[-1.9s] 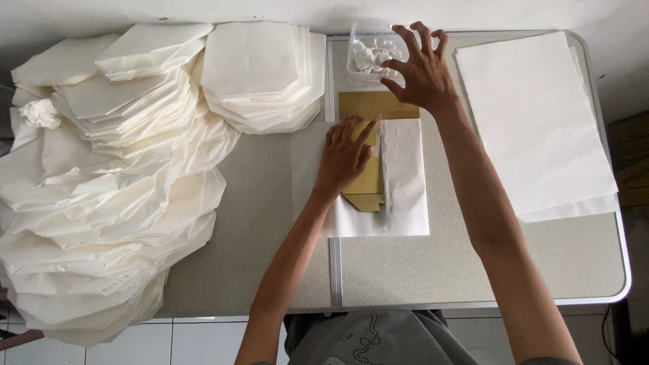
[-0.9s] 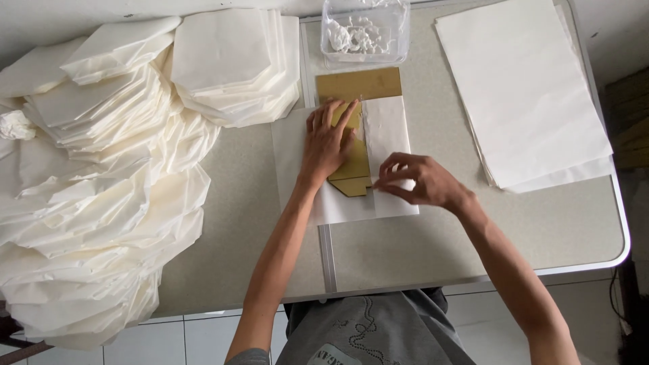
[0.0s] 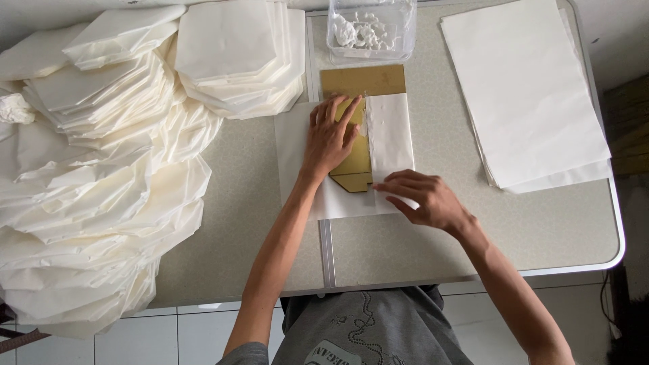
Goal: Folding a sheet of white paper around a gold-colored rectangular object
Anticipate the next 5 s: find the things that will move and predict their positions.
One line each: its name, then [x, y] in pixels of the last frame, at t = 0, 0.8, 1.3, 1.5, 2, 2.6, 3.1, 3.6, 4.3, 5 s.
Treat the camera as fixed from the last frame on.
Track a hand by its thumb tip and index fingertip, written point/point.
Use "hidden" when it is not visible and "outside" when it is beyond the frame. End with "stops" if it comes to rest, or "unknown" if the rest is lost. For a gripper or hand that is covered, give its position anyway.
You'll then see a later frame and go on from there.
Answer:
white paper sheet: [379, 160] [382, 161] [373, 172] [373, 172] [374, 168] [372, 169] [368, 156] stops
gold rectangular cardboard template: [359, 114] [361, 112] [364, 80] stops
left hand: [355, 126]/[360, 98] [350, 124]/[359, 97] [341, 118]/[344, 94] [301, 136]/[291, 113] [322, 158]/[313, 132] [313, 153]/[307, 126] [340, 150]/[319, 119] [372, 154]/[357, 118] [362, 143]/[360, 119] [359, 221]/[366, 180]
right hand: [387, 199]/[377, 191] [402, 143]/[399, 111] [368, 156]/[373, 116] [368, 155]/[375, 113] [368, 156]/[379, 112] [369, 155]/[384, 108] [374, 153]/[387, 109] [373, 156]/[388, 109] [363, 163]/[388, 108] [365, 163]/[390, 107]

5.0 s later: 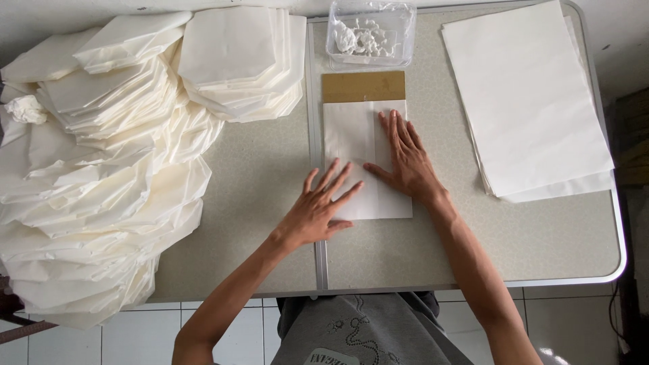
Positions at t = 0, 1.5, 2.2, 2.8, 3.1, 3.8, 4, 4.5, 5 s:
left hand: [355, 225]/[363, 184] [371, 186]/[352, 134] [336, 154]/[327, 128] [338, 154]/[336, 130] [342, 169]/[336, 130] [335, 160]/[335, 131] [340, 191]/[332, 128] [351, 172]/[339, 129] [332, 153]/[323, 133]
right hand: [362, 167]/[389, 112] [357, 119]/[424, 48] [354, 149]/[380, 98] [356, 148]/[382, 100] [356, 145]/[383, 99] [358, 147]/[381, 101] [359, 148]/[383, 102] [369, 147]/[383, 107] [386, 136]/[413, 101]

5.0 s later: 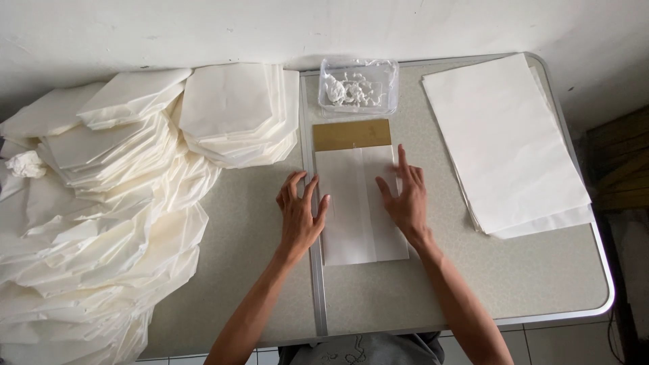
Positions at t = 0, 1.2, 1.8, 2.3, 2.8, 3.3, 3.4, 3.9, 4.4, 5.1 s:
gold rectangular cardboard template: [352, 135] [364, 138] [342, 130] [346, 129] [342, 143] stops
left hand: [327, 197]/[318, 178] [327, 197]/[322, 182] [317, 200]/[314, 190] [317, 199]/[311, 182] [349, 194]/[381, 174] [361, 181]/[382, 165] [361, 180]/[381, 163] [361, 179]/[381, 167] [360, 178]/[379, 164] [366, 180]/[373, 168]
right hand: [378, 180]/[401, 148] [398, 177]/[415, 143] [399, 180]/[417, 152] [386, 182]/[411, 147] [385, 183]/[412, 143] [392, 226]/[405, 170] [397, 239]/[406, 181] [392, 227]/[408, 170] [394, 214]/[401, 162] [320, 247]/[336, 184]

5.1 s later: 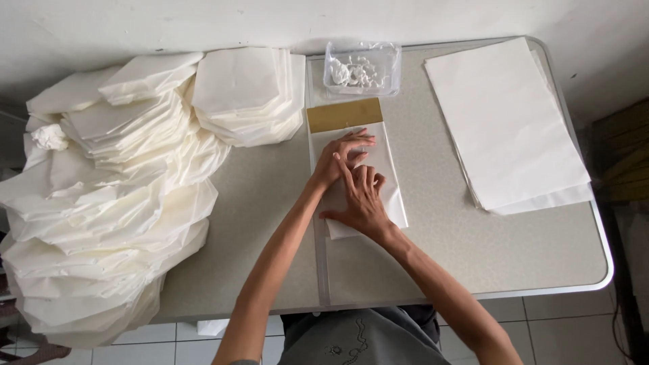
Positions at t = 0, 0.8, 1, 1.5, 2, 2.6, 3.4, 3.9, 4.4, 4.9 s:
white paper sheet: [359, 180] [353, 179] [353, 178] [353, 178] [352, 176] [352, 175] [351, 168] stops
left hand: [367, 156]/[374, 145] [352, 196]/[353, 192] [339, 199]/[339, 200] [351, 239]/[333, 199] [348, 231]/[332, 199] [356, 216]/[333, 202] [363, 168]/[365, 168] [360, 177]/[363, 175] [331, 162]/[343, 157] [342, 181]/[333, 183]
right hand: [323, 219]/[338, 157] [380, 198]/[369, 156] [375, 204]/[378, 162] [374, 238]/[370, 164] [374, 231]/[359, 169] [386, 207]/[354, 155] [365, 194]/[357, 145] [372, 204]/[364, 154] [373, 187]/[368, 154] [373, 180]/[367, 153]

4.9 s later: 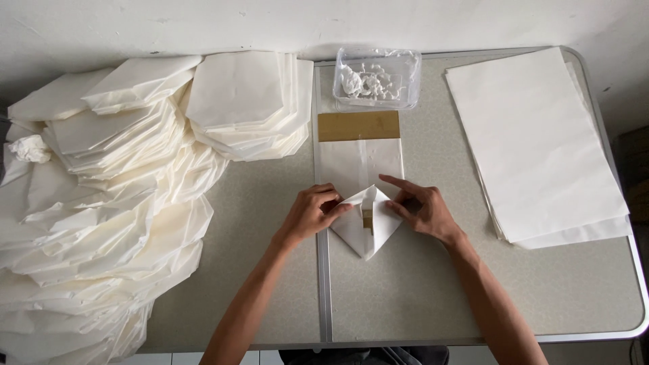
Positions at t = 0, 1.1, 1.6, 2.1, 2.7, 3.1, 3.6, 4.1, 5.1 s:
left hand: [352, 208]/[341, 208] [354, 199]/[339, 209] [350, 196]/[342, 204] [343, 192]/[345, 180] [361, 198]/[353, 192] [365, 187]/[362, 185] [366, 186]/[363, 185] [366, 188]/[368, 179] [366, 185]/[368, 182]
right hand: [386, 207]/[381, 176] [401, 214]/[393, 175] [392, 209]/[387, 177] [376, 194]/[384, 158] [373, 197]/[372, 171] [373, 196]/[369, 178] [375, 193]/[368, 178] [375, 193]/[372, 171] [376, 194]/[371, 170]

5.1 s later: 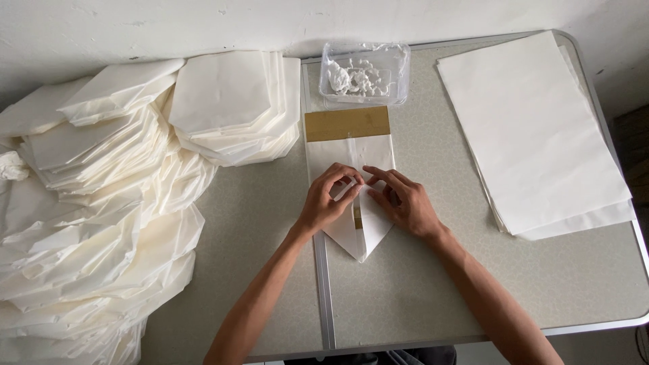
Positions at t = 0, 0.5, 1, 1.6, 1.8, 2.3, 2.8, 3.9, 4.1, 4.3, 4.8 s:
left hand: [360, 186]/[362, 182] [357, 185]/[363, 176] [361, 187]/[365, 181] [352, 191]/[350, 167] [335, 210]/[333, 198] [330, 209]/[329, 205] [354, 191]/[340, 196] [365, 176]/[353, 153] [361, 204]/[354, 167] [359, 209]/[359, 170] [357, 200]/[363, 164]
right hand: [371, 194]/[365, 169] [371, 194]/[364, 171] [373, 194]/[368, 168] [377, 192]/[374, 163] [380, 186]/[373, 168] [381, 197]/[371, 174] [374, 200]/[373, 174] [373, 205]/[372, 169] stops

